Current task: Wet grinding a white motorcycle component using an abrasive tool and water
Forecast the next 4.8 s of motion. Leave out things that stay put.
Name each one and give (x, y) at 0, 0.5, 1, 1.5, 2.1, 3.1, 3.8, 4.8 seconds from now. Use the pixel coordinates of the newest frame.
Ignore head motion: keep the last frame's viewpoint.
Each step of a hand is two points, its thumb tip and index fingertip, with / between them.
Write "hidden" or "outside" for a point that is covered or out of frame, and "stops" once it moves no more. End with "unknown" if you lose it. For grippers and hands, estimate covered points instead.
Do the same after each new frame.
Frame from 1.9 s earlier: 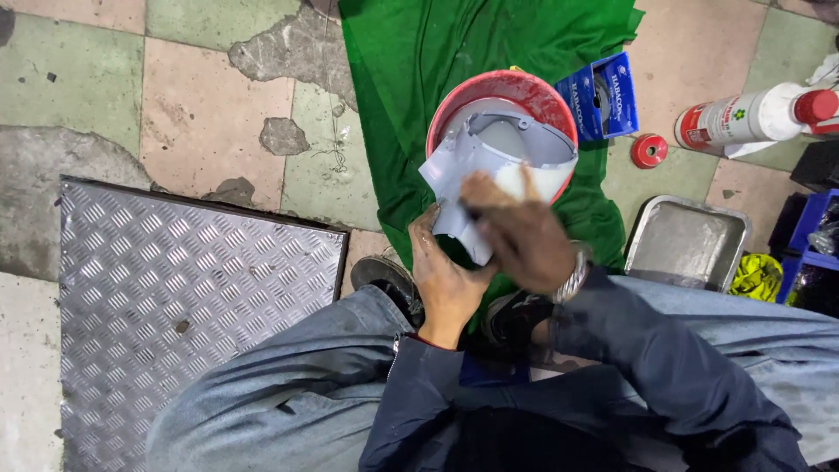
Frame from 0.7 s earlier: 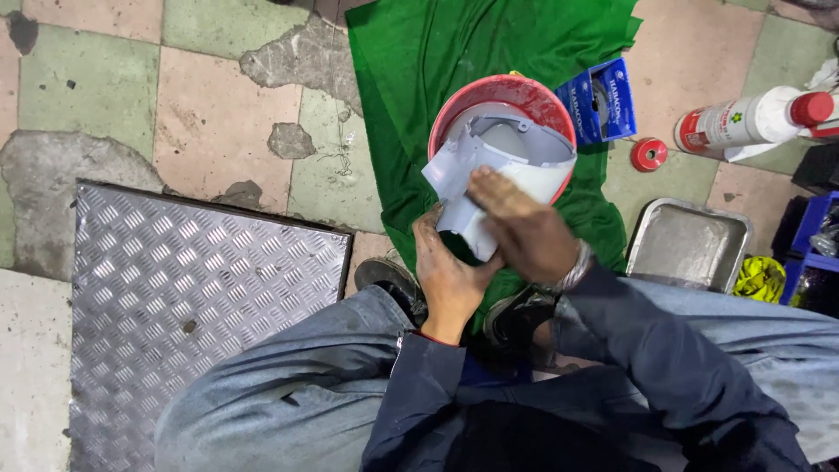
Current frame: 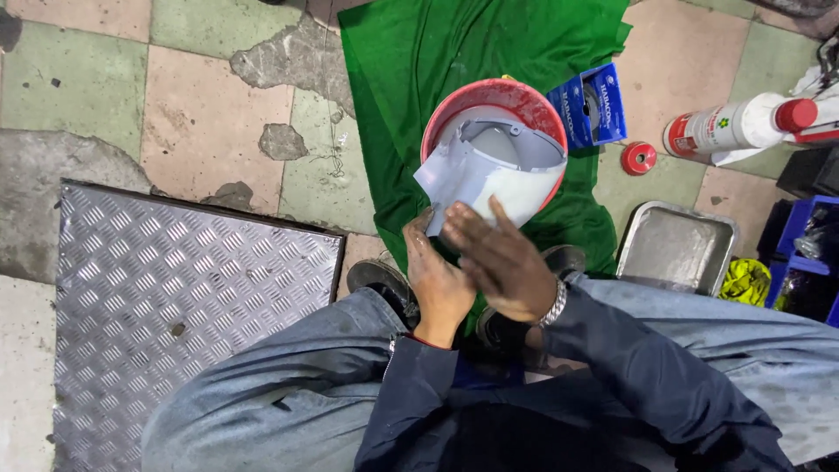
small dark sandpaper piece: (454, 236) (473, 201) (458, 228) (456, 231) (465, 209) (447, 245) (463, 216) (476, 205)
left hand: (467, 250)/(437, 218) (483, 253)/(437, 215) (489, 251)/(436, 218) (479, 245)/(435, 218) (479, 249)/(437, 216) (468, 244)/(433, 219) (488, 255)/(437, 215) (487, 249)/(438, 214)
right hand: (459, 259)/(441, 228) (484, 223)/(466, 190) (473, 255)/(466, 251) (458, 248)/(450, 236) (470, 232)/(458, 211) (455, 263)/(434, 234) (476, 236)/(457, 205) (485, 222)/(468, 187)

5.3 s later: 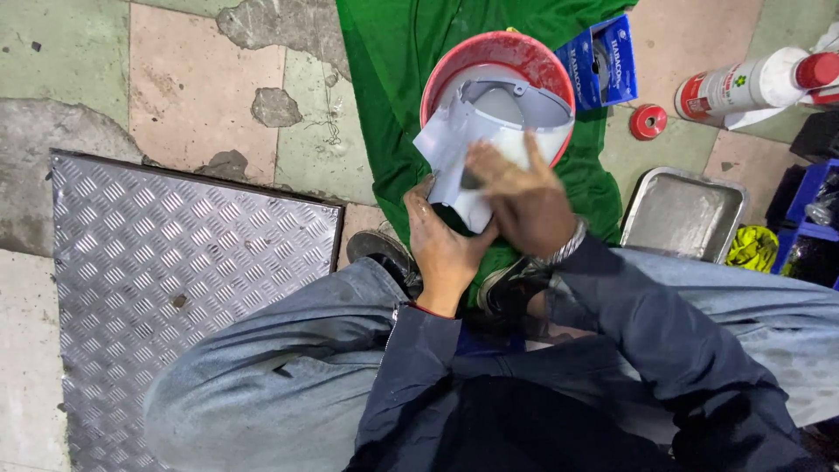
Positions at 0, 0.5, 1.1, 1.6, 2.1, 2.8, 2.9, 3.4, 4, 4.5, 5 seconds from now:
small dark sandpaper piece: (475, 176) (484, 166) (470, 176) (462, 185) (475, 166) (464, 182) (469, 171) (454, 202) (454, 206) (480, 164) (523, 95)
left hand: (493, 219)/(438, 184) (499, 219)/(441, 183) (490, 220)/(440, 186) (468, 217)/(440, 183) (492, 222)/(441, 187) (477, 207)/(441, 180) (496, 214)/(441, 178) (475, 212)/(441, 178) (473, 214)/(430, 186) (500, 212)/(442, 181) (498, 205)/(434, 174)
right hand: (483, 191)/(467, 158) (489, 182)/(472, 159) (483, 195)/(463, 162) (457, 227)/(440, 196) (479, 192)/(464, 156) (459, 220)/(439, 190) (484, 197)/(463, 160) (460, 222)/(440, 193) (463, 225)/(446, 195) (487, 179)/(470, 145) (526, 105)/(520, 84)

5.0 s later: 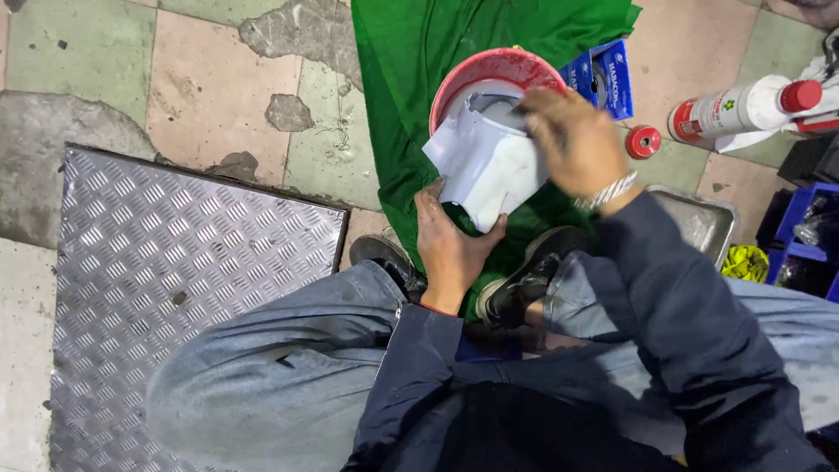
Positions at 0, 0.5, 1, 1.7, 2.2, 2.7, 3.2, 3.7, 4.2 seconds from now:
small dark sandpaper piece: (527, 111) (481, 106) (489, 106) (488, 170) (483, 161) (466, 186) (487, 171) (479, 176) (455, 197)
left hand: (501, 216)/(441, 183) (507, 213)/(445, 179) (508, 212)/(449, 179) (501, 222)/(450, 184) (501, 219)/(446, 187) (485, 220)/(450, 185) (498, 226)/(450, 183) (497, 231)/(448, 184) (485, 227)/(449, 188)
right hand: (530, 121)/(525, 102) (491, 131)/(492, 131) (506, 116)/(499, 112) (500, 202)/(485, 175) (488, 182)/(479, 154) (481, 216)/(471, 188) (491, 199)/(488, 188) (497, 200)/(493, 188) (474, 228)/(457, 207)

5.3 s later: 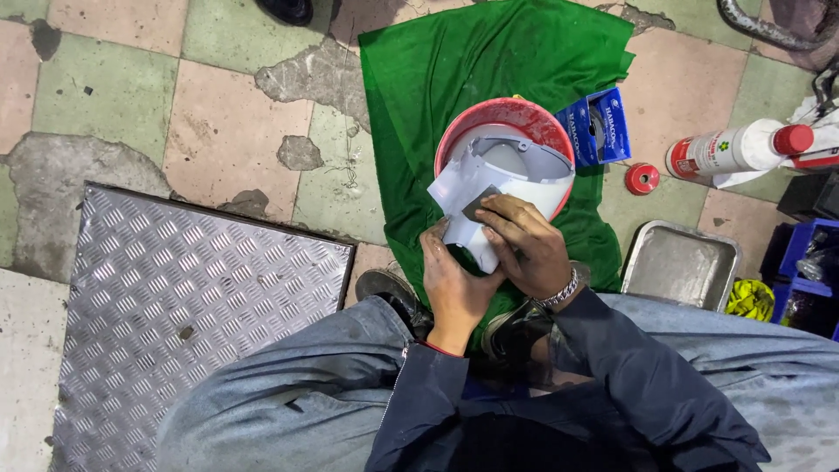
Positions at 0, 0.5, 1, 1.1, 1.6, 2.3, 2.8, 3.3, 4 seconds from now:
small dark sandpaper piece: (481, 205) (471, 226) (474, 217) (463, 235) (467, 230) (473, 221) (461, 233) (484, 205) (478, 212)
left hand: (505, 262)/(452, 227) (488, 255)/(450, 225) (489, 251)/(448, 224) (477, 258)/(447, 227) (485, 259)/(447, 223) (495, 261)/(447, 225) (478, 251)/(443, 226) (499, 260)/(448, 225) (494, 258)/(451, 225)
right hand: (483, 228)/(474, 211) (480, 253)/(472, 231) (487, 248)/(480, 244) (474, 262)/(465, 247) (479, 260)/(472, 247) (486, 250)/(471, 236) (469, 261)/(458, 239) (490, 226)/(477, 207) (489, 237)/(476, 211)

